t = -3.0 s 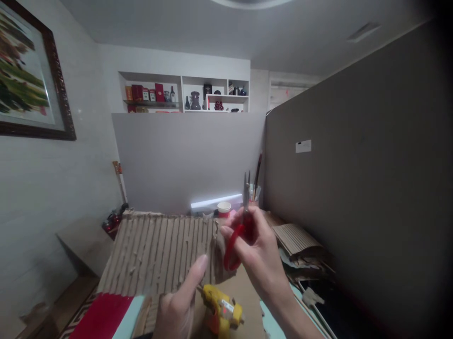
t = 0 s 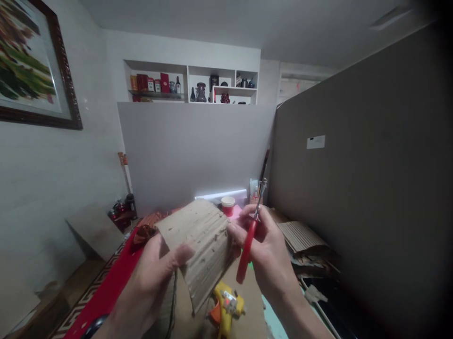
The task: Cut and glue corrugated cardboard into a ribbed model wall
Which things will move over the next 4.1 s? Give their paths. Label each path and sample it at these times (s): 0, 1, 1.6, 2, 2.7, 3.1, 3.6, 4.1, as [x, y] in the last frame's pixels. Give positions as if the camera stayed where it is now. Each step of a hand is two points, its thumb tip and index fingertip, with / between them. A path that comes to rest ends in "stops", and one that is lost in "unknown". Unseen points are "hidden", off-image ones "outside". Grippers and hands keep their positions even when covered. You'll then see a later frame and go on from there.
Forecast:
ribbed corrugated cardboard strip: [197, 243] [199, 251] [197, 261] [196, 264] [192, 267] [190, 269] [194, 271] [201, 280]
red-handled scissors: [253, 226] [241, 235] [242, 235] [243, 243] [258, 232] [241, 245] [260, 228] [249, 243]
left hand: [189, 234]/[196, 216] [191, 242]/[192, 234] [193, 246]/[196, 244] [191, 248]/[194, 245] [186, 242]/[183, 239] [190, 240]/[191, 236] [192, 247]/[192, 244] [203, 256]/[205, 259]
right hand: [229, 220]/[242, 221] [216, 251]/[226, 229] [218, 247]/[230, 235] [224, 251]/[231, 245] [231, 234]/[249, 228] [232, 252]/[230, 242] [231, 232]/[249, 227] [222, 239]/[244, 235]

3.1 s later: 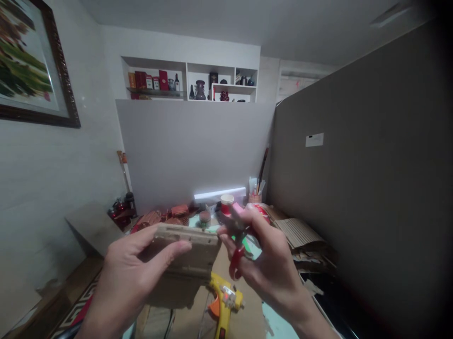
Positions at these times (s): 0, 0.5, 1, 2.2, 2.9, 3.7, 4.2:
ribbed corrugated cardboard strip: [188, 264] [193, 266] [200, 275] [168, 233] [161, 242] [165, 243] [166, 241]
red-handled scissors: [239, 240] [257, 223] [246, 238] [247, 250] [236, 246] [232, 244] [230, 243]
left hand: [189, 236]/[189, 232] [191, 243]/[191, 240] [202, 252]/[204, 255] [152, 214]/[154, 229] [146, 209]/[162, 217] [148, 209]/[159, 229] [152, 207]/[169, 219]
right hand: [230, 247]/[228, 238] [229, 227]/[247, 223] [220, 235]/[242, 231] [252, 248]/[233, 235] [246, 247]/[230, 241] [242, 245]/[231, 249] [240, 244]/[229, 242]

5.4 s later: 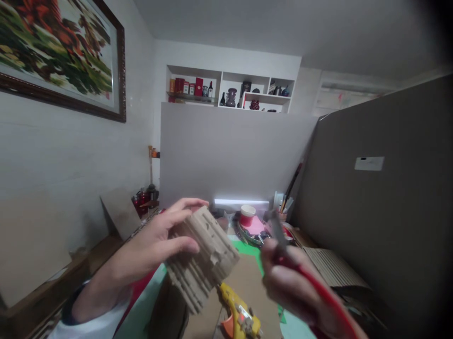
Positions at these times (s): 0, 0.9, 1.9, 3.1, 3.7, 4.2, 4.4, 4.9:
ribbed corrugated cardboard strip: [203, 257] [210, 245] [216, 260] [233, 282] [222, 269] [207, 247] [209, 250] [218, 261]
red-handled scissors: [287, 259] [257, 269] [251, 279] [266, 264] [279, 262] [260, 266] stops
left hand: [202, 236]/[213, 222] [209, 235]/[212, 225] [217, 248]/[229, 225] [238, 271]/[249, 250] [224, 250]/[234, 230] [206, 234]/[212, 225] [207, 238]/[213, 227] [214, 246]/[226, 233]
right hand: [263, 275]/[269, 284] [267, 285]/[256, 280] [253, 296]/[259, 298] [258, 262]/[259, 258] [267, 264]/[282, 270] [274, 282]/[261, 271] [269, 278]/[258, 263] [270, 276]/[258, 266]

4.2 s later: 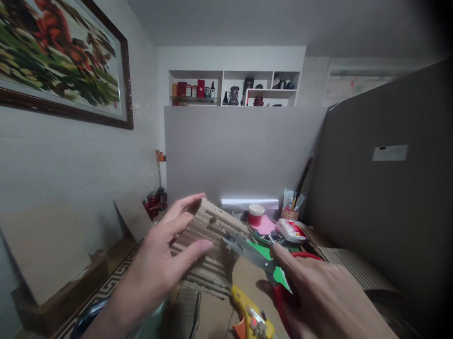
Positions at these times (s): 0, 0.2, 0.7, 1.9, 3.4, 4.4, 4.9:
ribbed corrugated cardboard strip: [212, 249] [215, 252] [224, 263] [226, 270] [250, 271] [226, 257] [235, 267]
red-handled scissors: [270, 267] [269, 268] [267, 268] [266, 284] [294, 269] [269, 263] [266, 265]
left hand: [211, 235]/[216, 226] [212, 239]/[218, 228] [219, 247]/[231, 233] [220, 254]/[240, 242] [248, 265]/[267, 273] [223, 238]/[226, 233] [230, 249]/[242, 241]
right hand: [286, 285]/[272, 272] [281, 281]/[267, 265] [281, 279]/[268, 268] [254, 307]/[277, 303] [260, 254]/[270, 247] [282, 270]/[264, 263] [281, 277]/[266, 267]

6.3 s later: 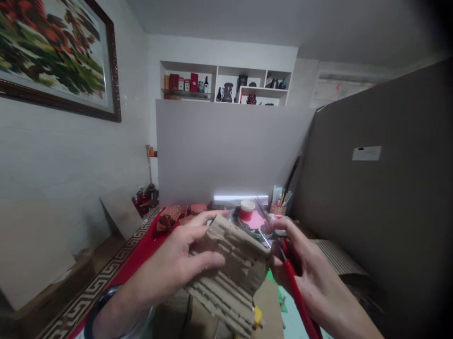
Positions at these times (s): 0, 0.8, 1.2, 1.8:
ribbed corrugated cardboard strip: [231, 270] [244, 296] [250, 295] [242, 293]
red-handled scissors: [281, 252] [262, 261] [292, 237] [263, 261]
left hand: [225, 257]/[241, 241] [238, 273]/[258, 264] [247, 284]/[249, 288] [241, 266]/[252, 267]
right hand: [265, 253]/[266, 238] [252, 268]/[244, 243] [269, 234]/[277, 231] [252, 264]/[252, 251]

